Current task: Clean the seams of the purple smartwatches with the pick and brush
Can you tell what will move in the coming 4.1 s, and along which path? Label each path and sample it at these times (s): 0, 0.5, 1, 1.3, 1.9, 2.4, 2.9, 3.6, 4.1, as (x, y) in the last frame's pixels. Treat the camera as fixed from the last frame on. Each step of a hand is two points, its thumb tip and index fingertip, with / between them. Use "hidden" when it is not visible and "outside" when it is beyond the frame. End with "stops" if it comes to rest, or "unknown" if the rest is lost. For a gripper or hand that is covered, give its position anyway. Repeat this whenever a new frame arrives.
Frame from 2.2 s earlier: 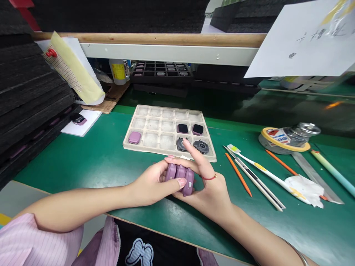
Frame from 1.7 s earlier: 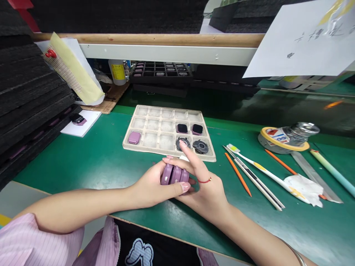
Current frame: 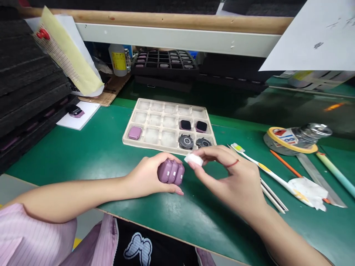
purple smartwatch: (180, 174) (176, 166) (178, 167) (178, 168) (177, 166) (176, 165) (177, 167) (177, 164) (182, 169)
small white sponge: (194, 159) (174, 173) (174, 178) (173, 182) (173, 178) (175, 173) (175, 176) (173, 177) (193, 174)
left hand: (185, 196)/(179, 164) (184, 188)/(181, 166) (185, 193)/(182, 167) (184, 190)/(183, 167) (184, 191)/(182, 166) (186, 191)/(182, 165) (186, 192)/(182, 166) (186, 189)/(182, 163) (191, 190)/(182, 158)
right hand: (194, 161)/(192, 158) (181, 172)/(177, 174) (182, 177)/(176, 177) (179, 179)/(173, 181) (179, 175)/(175, 177) (180, 173)/(176, 175) (182, 173)/(178, 173) (179, 172)/(173, 176) (193, 177)/(188, 165)

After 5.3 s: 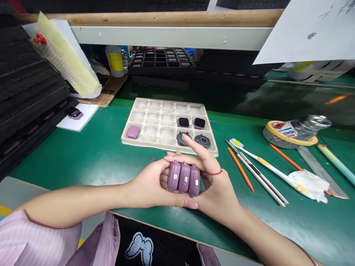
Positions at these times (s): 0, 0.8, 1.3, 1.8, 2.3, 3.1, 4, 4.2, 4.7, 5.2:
purple smartwatch: (194, 181) (187, 180) (192, 185) (192, 185) (194, 182) (184, 170) (179, 175) (181, 174) (180, 173) (176, 174)
purple smartwatch: (184, 178) (178, 176) (182, 183) (183, 183) (184, 179) (172, 168) (167, 174) (166, 169) (165, 167) (162, 175)
purple smartwatch: (174, 176) (169, 173) (170, 183) (172, 184) (173, 176) (162, 168) (158, 175) (156, 167) (156, 168) (156, 176)
left hand: (201, 210)/(199, 175) (199, 199)/(186, 181) (193, 202)/(197, 175) (193, 195)/(202, 182) (203, 210)/(198, 180) (193, 183)/(198, 175) (176, 153)/(195, 169) (183, 170)/(194, 171) (188, 181)/(194, 173) (173, 150)/(192, 172)
right hand: (167, 187)/(182, 136) (164, 192)/(177, 144) (204, 153)/(178, 142) (166, 193)/(170, 144) (168, 191)/(175, 150) (172, 184)/(177, 146) (197, 169)/(204, 155) (175, 192)/(177, 158) (174, 189)/(173, 161) (172, 188)/(173, 158)

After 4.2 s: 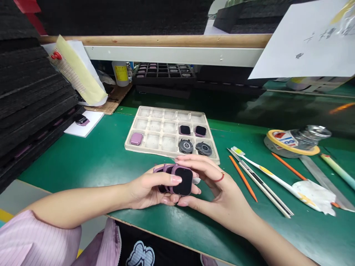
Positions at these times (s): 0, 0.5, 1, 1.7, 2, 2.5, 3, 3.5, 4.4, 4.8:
purple smartwatch: (183, 181) (182, 180) (177, 181) (175, 181) (176, 182) (178, 180) (176, 184) (177, 187) (188, 149) (168, 143)
purple smartwatch: (169, 176) (168, 174) (164, 181) (162, 180) (162, 181) (165, 181) (166, 183) (168, 181) (169, 181) (171, 185)
purple smartwatch: (159, 173) (159, 174) (158, 182) (156, 182) (157, 183) (159, 182) (160, 176) (161, 174) (159, 174) (159, 182)
left hand: (184, 177)/(196, 179) (189, 187)/(195, 180) (175, 157)/(194, 179) (176, 162)/(191, 177) (175, 160)/(191, 178) (178, 159)/(188, 176) (182, 161)/(183, 185) (182, 165)/(186, 187) (184, 168)/(180, 180) (180, 167)/(185, 186)
right hand: (177, 199)/(179, 165) (176, 195)/(175, 168) (174, 194)/(175, 165) (174, 195)/(175, 164) (181, 190)/(187, 155) (198, 205)/(180, 199) (170, 198)/(174, 163) (174, 195)/(174, 171) (185, 155)/(187, 142) (170, 145)/(168, 135)

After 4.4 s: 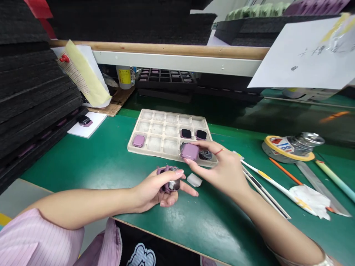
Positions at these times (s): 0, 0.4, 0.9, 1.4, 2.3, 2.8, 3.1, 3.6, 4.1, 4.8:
purple smartwatch: (190, 151) (170, 146) stops
purple smartwatch: (172, 183) (174, 186) (175, 178) (178, 181) (179, 182) (183, 188) (182, 186) (186, 195) (182, 185) (180, 184)
purple smartwatch: (163, 176) (163, 183) (162, 181) (164, 182) (165, 185) (166, 189) (166, 187) (169, 194) (166, 187) (165, 185)
left hand: (188, 170)/(183, 182) (184, 169)/(188, 187) (177, 157)/(186, 182) (177, 155)/(193, 180) (181, 156)/(192, 182) (184, 163)/(198, 189) (184, 162)/(199, 184) (189, 170)/(201, 195) (184, 162)/(200, 187) (181, 160)/(190, 185)
right hand: (187, 158)/(190, 145) (173, 147)/(171, 138) (176, 188)/(181, 184) (208, 163)/(209, 170) (179, 196)/(172, 167) (189, 170)/(174, 177) (199, 164)/(184, 164) (192, 165)/(190, 180) (208, 159)/(212, 149) (201, 184)/(195, 178)

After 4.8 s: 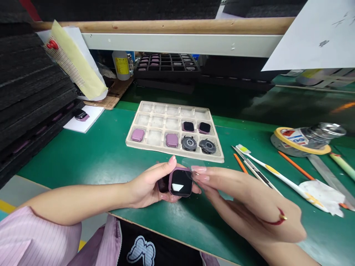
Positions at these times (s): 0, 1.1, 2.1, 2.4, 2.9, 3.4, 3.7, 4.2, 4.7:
purple smartwatch: (181, 183) (183, 198) stops
purple smartwatch: (164, 183) (167, 182) stops
orange plastic pick: (242, 166) (259, 186) (232, 253) (232, 251) (237, 250) (234, 249) (231, 251) (255, 249) (255, 205)
left hand: (182, 156)/(192, 183) (184, 193)/(182, 189) (184, 190)/(176, 188) stops
right hand: (204, 183)/(197, 177) (246, 189)/(249, 167) (204, 220)/(204, 224) (204, 218)/(205, 224) (204, 220)/(205, 226) (205, 218)/(205, 224) (203, 218)/(203, 224) (218, 222)/(216, 224) (261, 206)/(230, 182)

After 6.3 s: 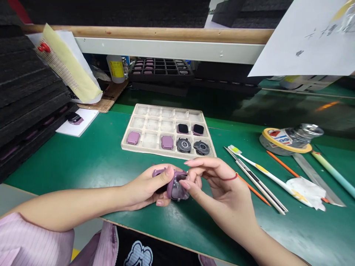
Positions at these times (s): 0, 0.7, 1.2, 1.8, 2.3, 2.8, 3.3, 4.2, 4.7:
purple smartwatch: (178, 187) (173, 183) (183, 157) (147, 141) stops
purple smartwatch: (160, 181) (157, 183) (160, 183) (165, 189) (166, 176) (169, 175) (170, 175) (172, 177) (173, 188)
left hand: (181, 166)/(183, 181) (176, 159)/(186, 183) (180, 163)/(173, 176) (176, 165)/(184, 192) (168, 155)/(176, 174) (172, 152)/(186, 171) (174, 152)/(189, 169) (174, 154)/(187, 170) (178, 166)/(181, 185)
right hand: (182, 179)/(186, 167) (170, 196)/(174, 167) (180, 163)/(182, 148) (149, 141)/(149, 130) (166, 187)/(169, 184) (206, 154)/(206, 162) (208, 159)/(209, 159) (184, 199)/(170, 191) (165, 197)/(168, 169)

